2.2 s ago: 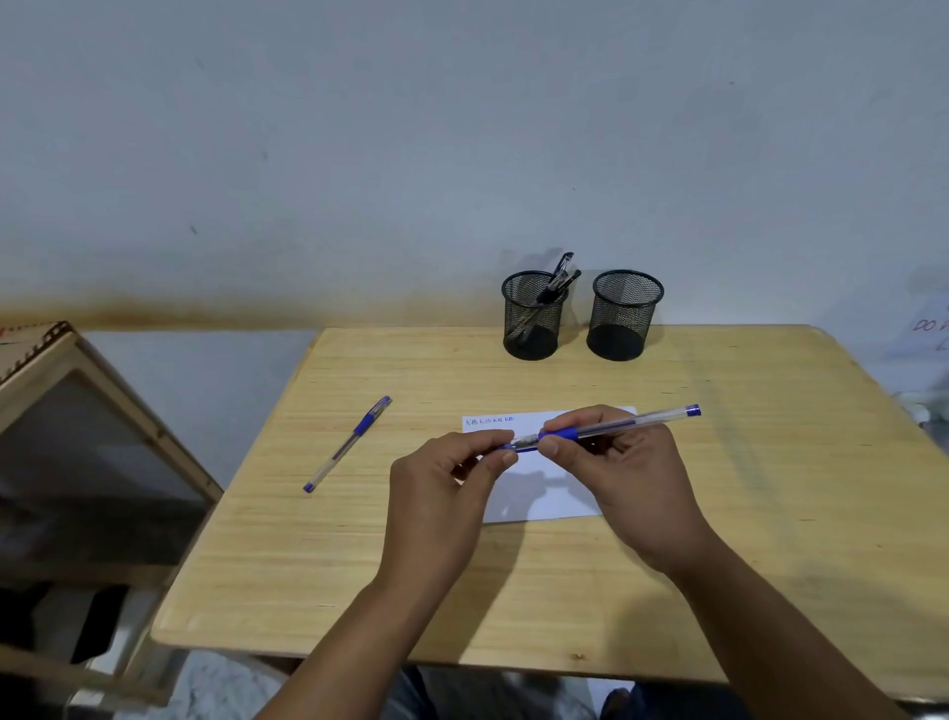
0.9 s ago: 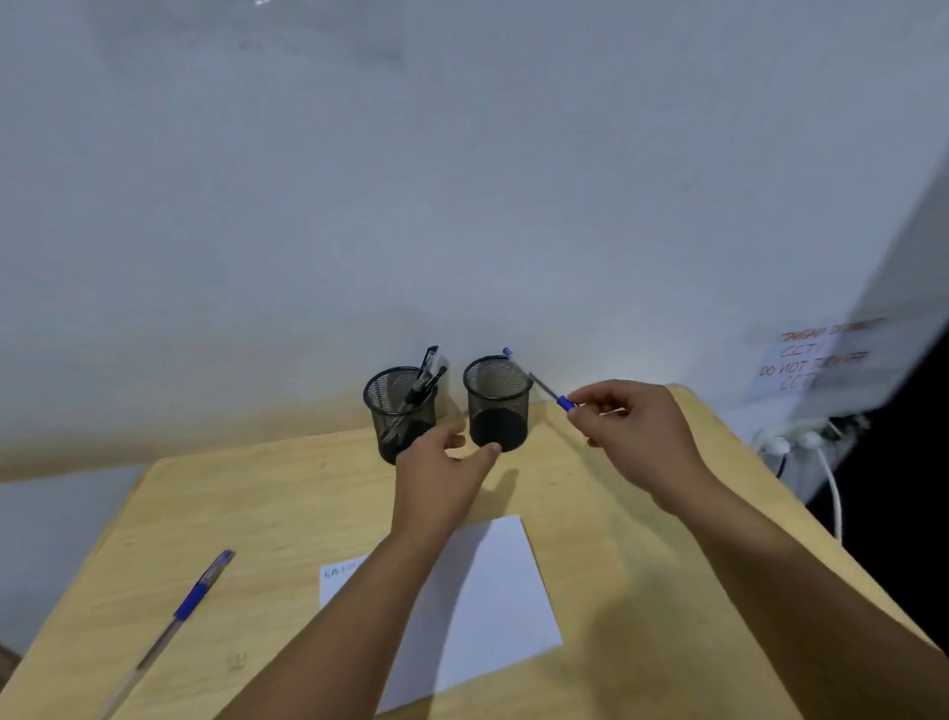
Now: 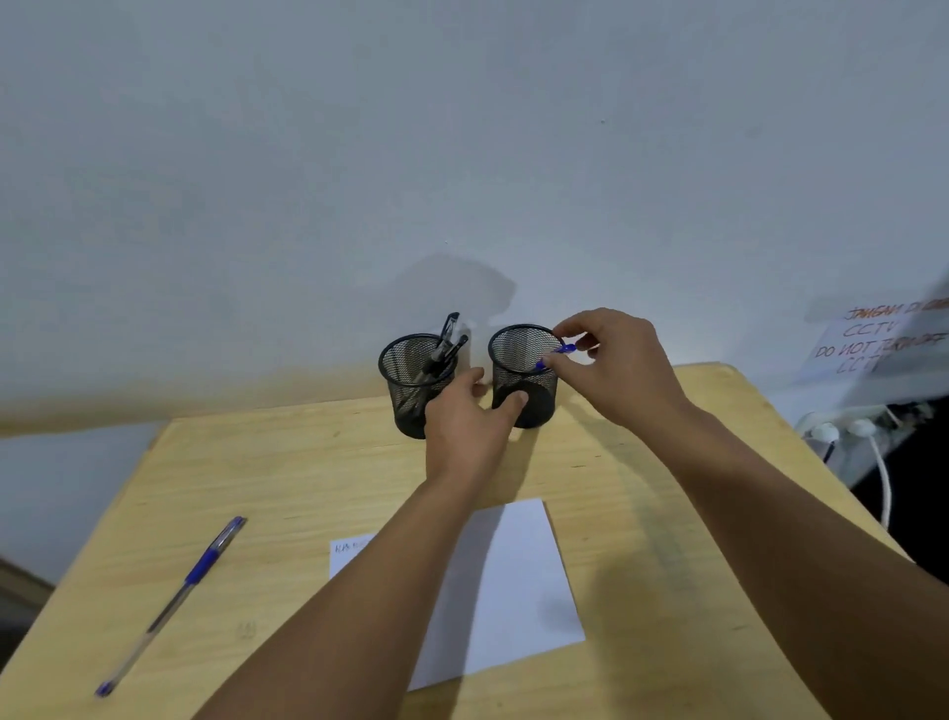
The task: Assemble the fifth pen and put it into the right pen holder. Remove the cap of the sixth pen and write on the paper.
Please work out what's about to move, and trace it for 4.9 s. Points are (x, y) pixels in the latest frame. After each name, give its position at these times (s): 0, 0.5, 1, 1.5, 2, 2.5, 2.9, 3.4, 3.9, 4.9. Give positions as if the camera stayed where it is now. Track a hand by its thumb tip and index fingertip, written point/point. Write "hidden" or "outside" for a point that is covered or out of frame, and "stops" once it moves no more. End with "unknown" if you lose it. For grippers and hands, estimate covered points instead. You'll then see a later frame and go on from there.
blue ballpoint pen: (175, 601) (175, 601) (188, 594) (212, 624) (340, 637) (418, 628) (428, 622) (431, 622) (430, 626) (474, 595)
clear and blue pen cap: (228, 534) (228, 533) (227, 532) (192, 534) (264, 631) (336, 616) (349, 601) (364, 603) (293, 560) (277, 599)
left hand: (520, 390)/(482, 367) (302, 508)/(294, 492) (230, 530)/(217, 524) (199, 538)/(198, 549) (280, 643)/(278, 636) (348, 622)/(356, 624) (353, 603)/(369, 619) (354, 594)/(371, 617) (274, 551)/(290, 567) (275, 541)/(274, 515)
right hand: (548, 356)/(555, 333) (348, 518)/(336, 503) (215, 612)/(194, 608) (170, 617)/(197, 582) (303, 660)/(293, 663) (363, 628)/(364, 647) (376, 614)/(382, 637) (373, 621)/(380, 628) (402, 620)/(397, 650) (475, 576)/(435, 541)

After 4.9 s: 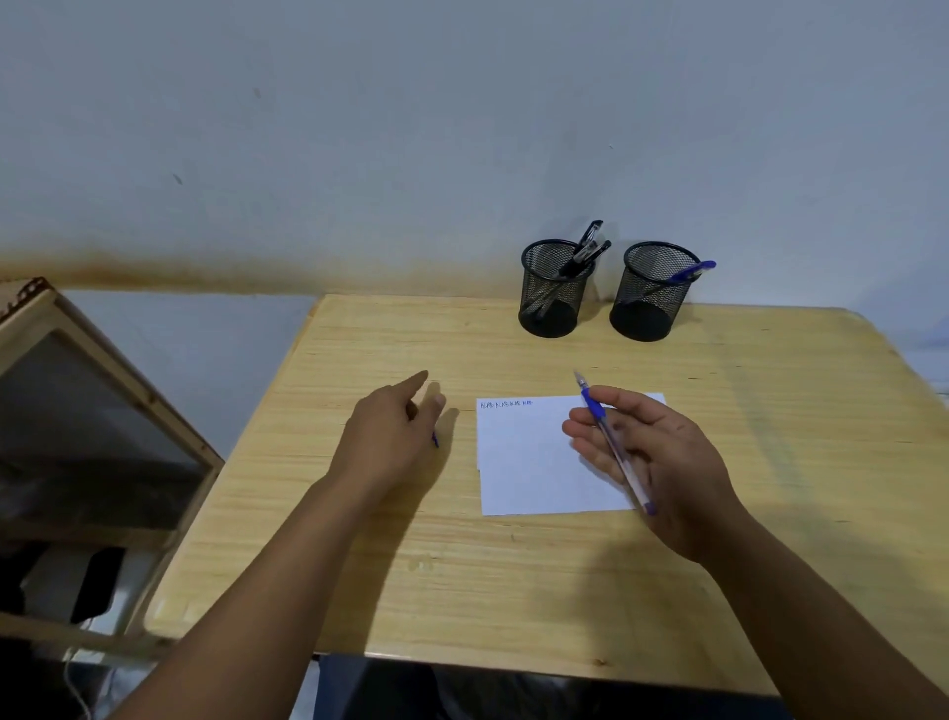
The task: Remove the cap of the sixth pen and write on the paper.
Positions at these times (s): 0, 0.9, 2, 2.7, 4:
blue ballpoint pen: (615, 445) (616, 379) (604, 389) stops
clear and blue pen cap: (433, 435) hidden (425, 412) stops
left hand: (440, 387)/(429, 372) (516, 478)/(491, 418) (518, 482)/(490, 426) stops
right hand: (615, 433)/(586, 399) (566, 391)/(571, 382) (554, 395)/(561, 397) stops

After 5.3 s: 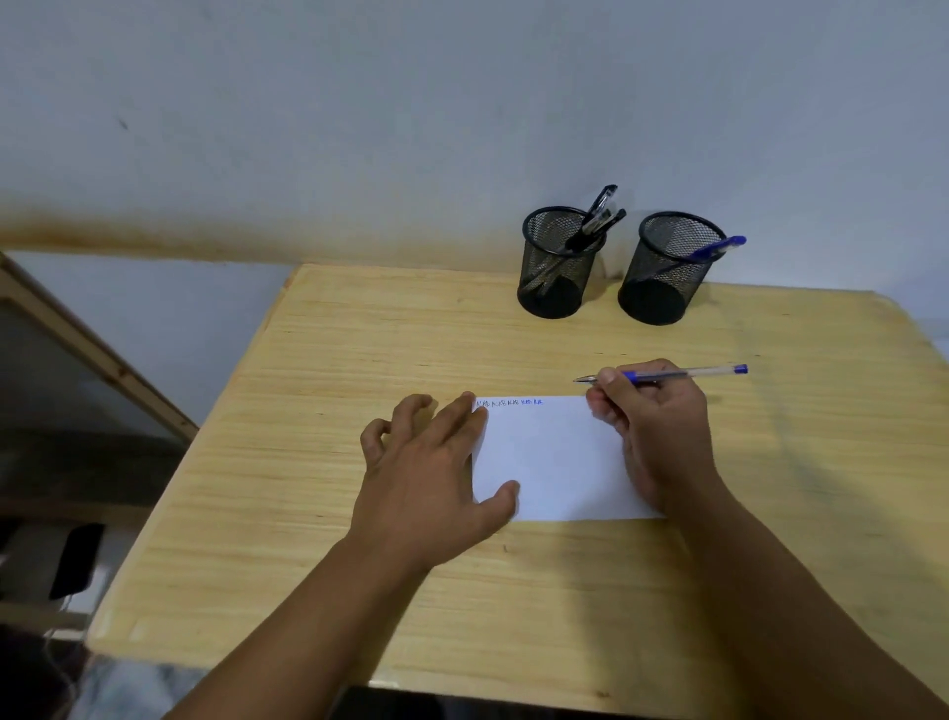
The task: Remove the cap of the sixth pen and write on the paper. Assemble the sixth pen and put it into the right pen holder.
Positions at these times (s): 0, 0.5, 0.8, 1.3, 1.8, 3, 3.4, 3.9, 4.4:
blue ballpoint pen: (663, 374) (717, 407) (714, 432) (726, 472) (799, 422) (752, 368) (769, 240) (716, 249) (710, 245)
clear and blue pen cap: hidden hidden hidden (424, 430) (550, 421) (667, 434) (809, 280) (740, 240) (734, 238)
left hand: (513, 481)/(483, 409) (503, 468)/(485, 388) (404, 426)/(435, 389) (418, 417)/(425, 417) (533, 431)/(549, 408) (662, 442)/(683, 417) (695, 323)/(657, 294) (702, 270)/(664, 257) (702, 266)/(660, 252)
right hand: (606, 373)/(610, 379) (648, 404)/(647, 407) (642, 430)/(643, 437) (650, 471)/(651, 477) (675, 422)/(687, 415) (688, 408)/(716, 386) (806, 273)/(794, 266) (736, 234)/(721, 247) (702, 244)/(704, 229)

